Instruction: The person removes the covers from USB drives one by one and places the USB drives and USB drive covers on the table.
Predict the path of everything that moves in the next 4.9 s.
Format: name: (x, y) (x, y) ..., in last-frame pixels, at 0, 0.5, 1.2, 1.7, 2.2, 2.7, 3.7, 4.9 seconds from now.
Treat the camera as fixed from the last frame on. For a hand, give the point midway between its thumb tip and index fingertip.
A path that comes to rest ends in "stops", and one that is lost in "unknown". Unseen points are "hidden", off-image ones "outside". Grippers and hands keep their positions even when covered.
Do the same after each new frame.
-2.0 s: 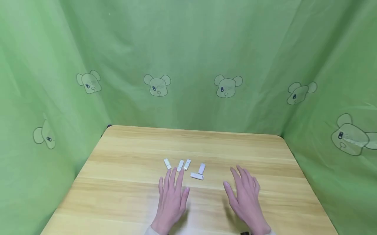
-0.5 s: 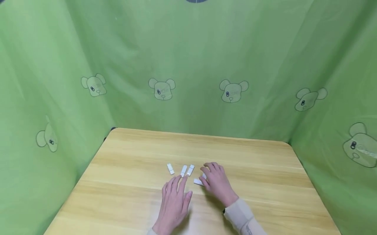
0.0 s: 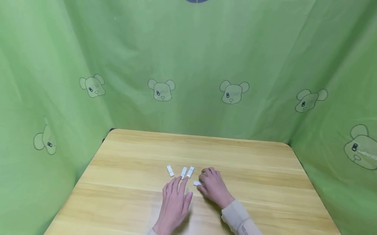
white USB drive: (199, 184) (200, 184) (206, 168) (207, 164) (207, 164) (202, 166) (204, 170) (227, 146)
white USB drive cap: (196, 183) (197, 183) (200, 165) (199, 161) (199, 160) (198, 161) (196, 160) (192, 159)
left hand: (198, 183) (199, 183) (202, 172) (205, 164) (209, 162) (209, 161) (204, 159) (202, 159)
right hand: (208, 182) (210, 184) (213, 169) (214, 163) (213, 163) (210, 167) (215, 172) (237, 147)

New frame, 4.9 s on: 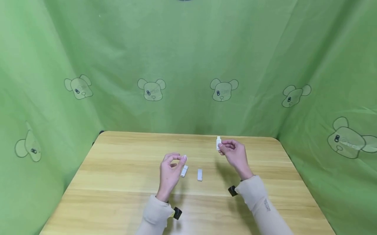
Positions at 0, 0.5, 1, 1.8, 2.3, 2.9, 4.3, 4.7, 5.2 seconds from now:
white USB drive: (219, 144) (219, 141) (220, 147) (221, 154) stops
white USB drive cap: (185, 157) (188, 159) (189, 161) (189, 161) (190, 161) (191, 162) hidden hidden hidden
left hand: (195, 158) (197, 160) (198, 161) (199, 161) (199, 161) (201, 162) (217, 150) (219, 154) (221, 156)
right hand: (229, 144) (229, 140) (230, 147) (231, 154) (231, 154) (230, 155) (237, 146) stops

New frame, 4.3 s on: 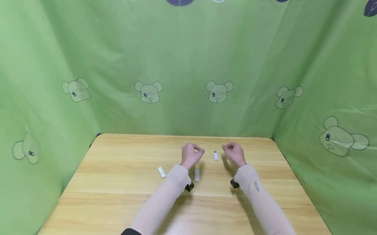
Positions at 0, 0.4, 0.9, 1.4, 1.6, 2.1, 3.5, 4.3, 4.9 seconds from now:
left hand: (213, 150) (215, 154) (217, 157) (217, 156) (217, 156) (217, 153) (199, 160) (196, 168) (197, 168)
right hand: (233, 146) (233, 146) (233, 148) (236, 154) (237, 155) (240, 156) (215, 156) (207, 167) (205, 174)

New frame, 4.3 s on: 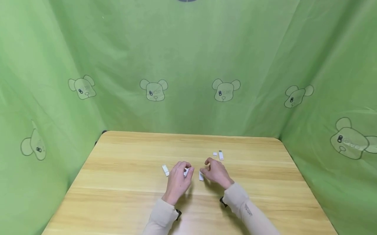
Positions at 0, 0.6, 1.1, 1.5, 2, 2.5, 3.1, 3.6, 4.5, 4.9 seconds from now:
white USB drive: (201, 176) (201, 174) (202, 173) (203, 160) (200, 158) (197, 160) (198, 160) (205, 164) (214, 145) (211, 152)
white USB drive cap: (201, 171) (201, 171) (199, 171) (200, 157) (198, 154) (194, 155) (194, 155) (172, 143) (191, 157) (193, 159)
left hand: (202, 167) (202, 168) (202, 168) (203, 163) (204, 155) (204, 155) (204, 156) (184, 145) (200, 158) (202, 160)
right hand: (212, 167) (210, 173) (211, 176) (211, 163) (208, 161) (205, 162) (205, 163) (213, 166) (222, 148) (219, 154)

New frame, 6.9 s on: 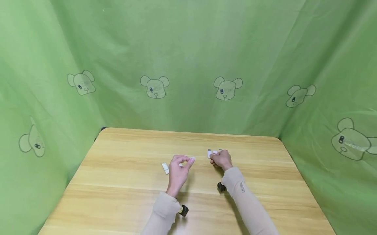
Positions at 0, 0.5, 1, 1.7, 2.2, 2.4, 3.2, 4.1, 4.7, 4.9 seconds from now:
white USB drive cap: (193, 158) (195, 156) (201, 152) hidden hidden hidden hidden (205, 153) stops
left hand: (202, 159) (203, 156) (210, 151) (212, 151) (212, 154) (212, 155) (210, 150) (197, 147) (197, 162) (196, 164)
right hand: (220, 157) (223, 155) (228, 150) (229, 149) (230, 151) (231, 152) (232, 155) (227, 159) (221, 159) (219, 158)

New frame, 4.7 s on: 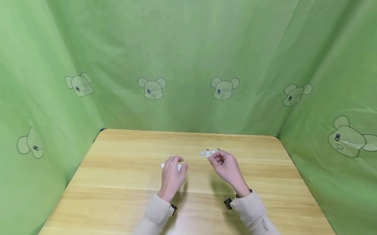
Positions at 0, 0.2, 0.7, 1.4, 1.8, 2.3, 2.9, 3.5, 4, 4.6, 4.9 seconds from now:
white USB drive: (185, 168) (185, 168) (185, 168) (185, 168) (185, 168) (185, 168) (185, 166) (186, 166) (186, 167) (187, 158) (184, 155)
left hand: (195, 162) (194, 164) (196, 167) (197, 168) (197, 169) (196, 168) (195, 168) (192, 169) (190, 169) (190, 163) (191, 157)
right hand: (219, 159) (217, 158) (208, 158) (200, 162) (197, 163) (196, 168) (195, 167) (193, 165) (194, 168) (195, 164) (193, 161)

